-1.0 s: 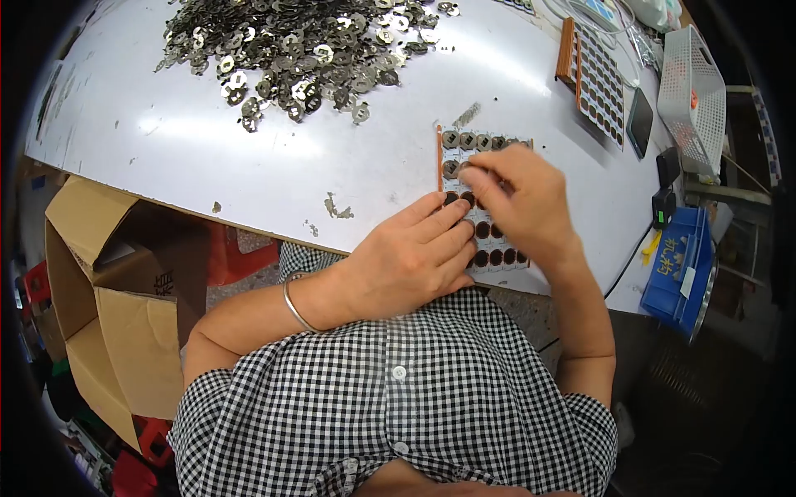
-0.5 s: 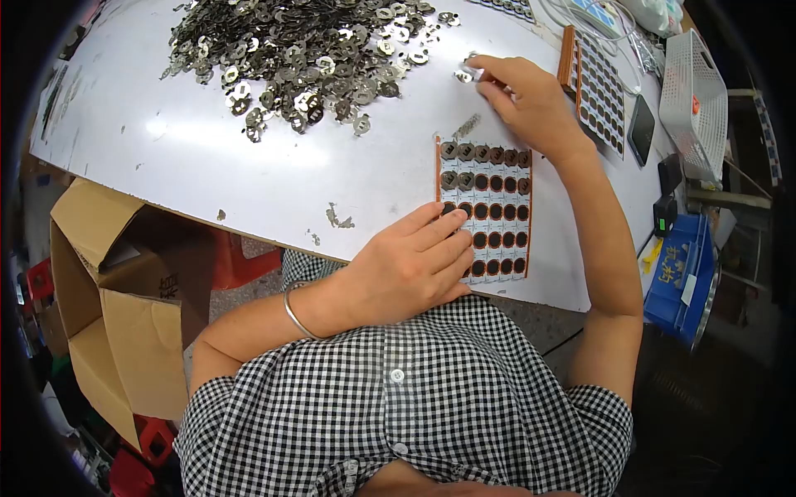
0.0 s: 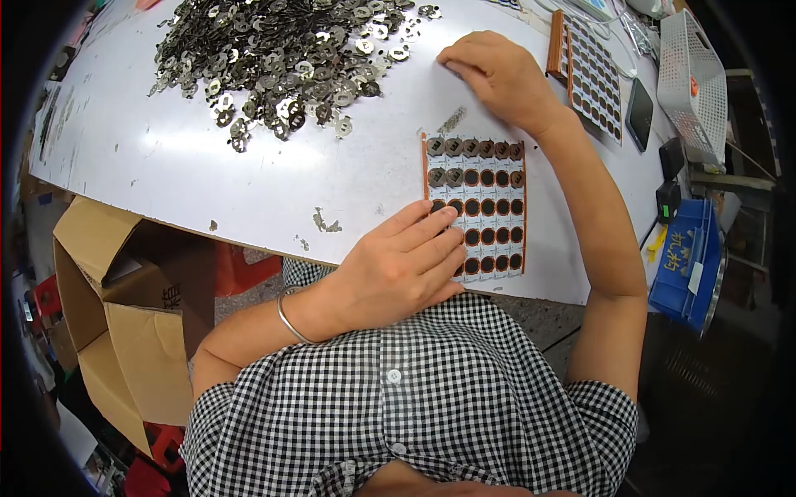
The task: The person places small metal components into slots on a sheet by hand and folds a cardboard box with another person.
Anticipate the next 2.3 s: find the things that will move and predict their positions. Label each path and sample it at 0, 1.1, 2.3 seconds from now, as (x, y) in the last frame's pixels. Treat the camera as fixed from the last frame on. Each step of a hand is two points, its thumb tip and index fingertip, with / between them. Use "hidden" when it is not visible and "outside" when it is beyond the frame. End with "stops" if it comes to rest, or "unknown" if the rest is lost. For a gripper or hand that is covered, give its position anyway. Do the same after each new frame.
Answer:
small metal disc: (453, 50) (453, 50) (523, 128)
right hand: (459, 62)/(444, 53) (476, 185)/(482, 166) (531, 136)/(523, 120)

